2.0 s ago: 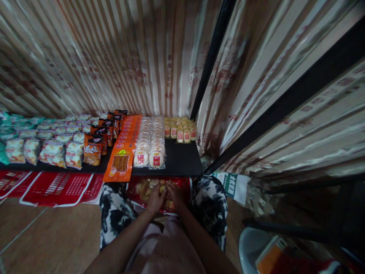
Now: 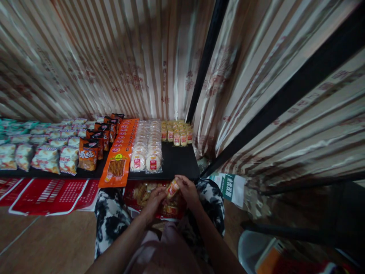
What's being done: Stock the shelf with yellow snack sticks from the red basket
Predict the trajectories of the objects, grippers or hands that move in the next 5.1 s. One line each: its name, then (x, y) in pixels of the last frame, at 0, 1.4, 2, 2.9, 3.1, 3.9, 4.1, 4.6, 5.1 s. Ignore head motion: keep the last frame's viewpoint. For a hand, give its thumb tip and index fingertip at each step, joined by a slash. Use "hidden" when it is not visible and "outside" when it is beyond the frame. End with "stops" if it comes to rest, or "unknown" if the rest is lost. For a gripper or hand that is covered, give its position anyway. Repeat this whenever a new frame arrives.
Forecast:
yellow snack packet with red label: (172, 189) (172, 154) (172, 145) (170, 139) stops
left hand: (168, 192)/(169, 191) (172, 164)/(169, 155) (173, 155)/(171, 148) (173, 146)/(172, 143) stops
right hand: (176, 178)/(174, 177) (174, 155)/(173, 152) (174, 146)/(174, 141) (175, 147)/(173, 139) stops

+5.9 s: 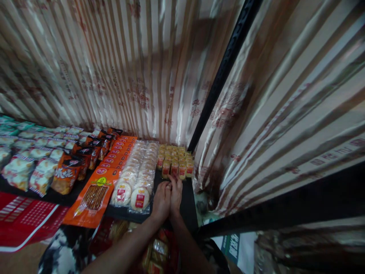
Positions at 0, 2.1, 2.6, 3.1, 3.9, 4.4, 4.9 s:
left hand: (167, 186)/(170, 182) (122, 255)/(124, 255) unknown
right hand: (170, 185)/(167, 175) (132, 268)/(125, 273) (138, 260)/(133, 267) (136, 250)/(130, 256) (137, 241)/(133, 246) (129, 251)/(133, 246) (129, 253)/(130, 239)

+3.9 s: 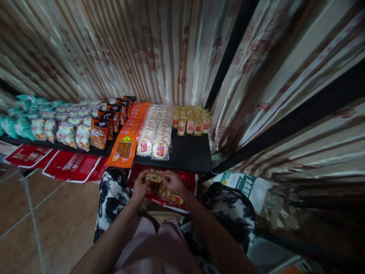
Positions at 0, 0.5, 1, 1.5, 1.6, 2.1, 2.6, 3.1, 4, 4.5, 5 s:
yellow snack packet with red label: (154, 177) (153, 179) (159, 178) (158, 178) (158, 178) (162, 177) (174, 157) (182, 147) (178, 129) (179, 125) (179, 122)
left hand: (150, 181)/(150, 171) (151, 179)/(150, 173) (152, 174)/(151, 179) (152, 173)/(153, 177) (152, 174)/(154, 177) (160, 179)/(160, 181) (173, 163)/(173, 162) (180, 156)/(177, 146) (180, 134)/(175, 121) (179, 130)/(176, 119) (181, 126)/(175, 121)
right hand: (163, 178)/(160, 181) (158, 183)/(161, 181) (158, 184)/(158, 177) (159, 181)/(158, 175) (159, 179)/(158, 175) (165, 170)/(165, 164) (175, 158)/(174, 153) (183, 148)/(183, 145) (188, 130)/(183, 126) (190, 128)/(184, 126) (191, 129)/(184, 126)

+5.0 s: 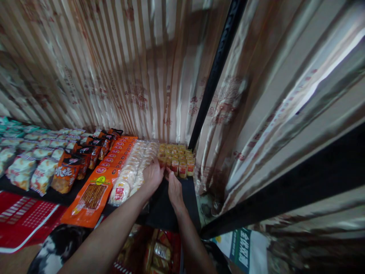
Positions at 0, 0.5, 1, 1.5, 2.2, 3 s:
left hand: (163, 167)/(157, 160) (164, 166)/(162, 157) (161, 160)/(160, 156) (161, 162)/(161, 158) (162, 168)/(164, 164) (164, 169)/(166, 165)

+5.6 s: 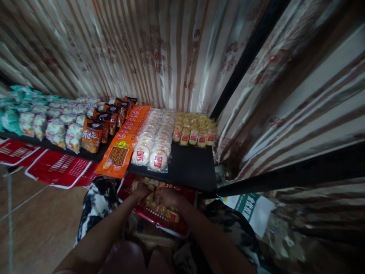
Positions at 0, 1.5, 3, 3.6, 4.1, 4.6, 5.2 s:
yellow snack packet with red label: hidden (152, 197) (166, 171) (181, 151) (180, 144) (179, 140) (178, 137)
right hand: (160, 201)/(157, 199) (152, 201)/(151, 203) (177, 169)/(168, 165) (180, 158)/(179, 151) (181, 150)/(182, 144) (181, 149)/(181, 141) (182, 148)/(180, 139)

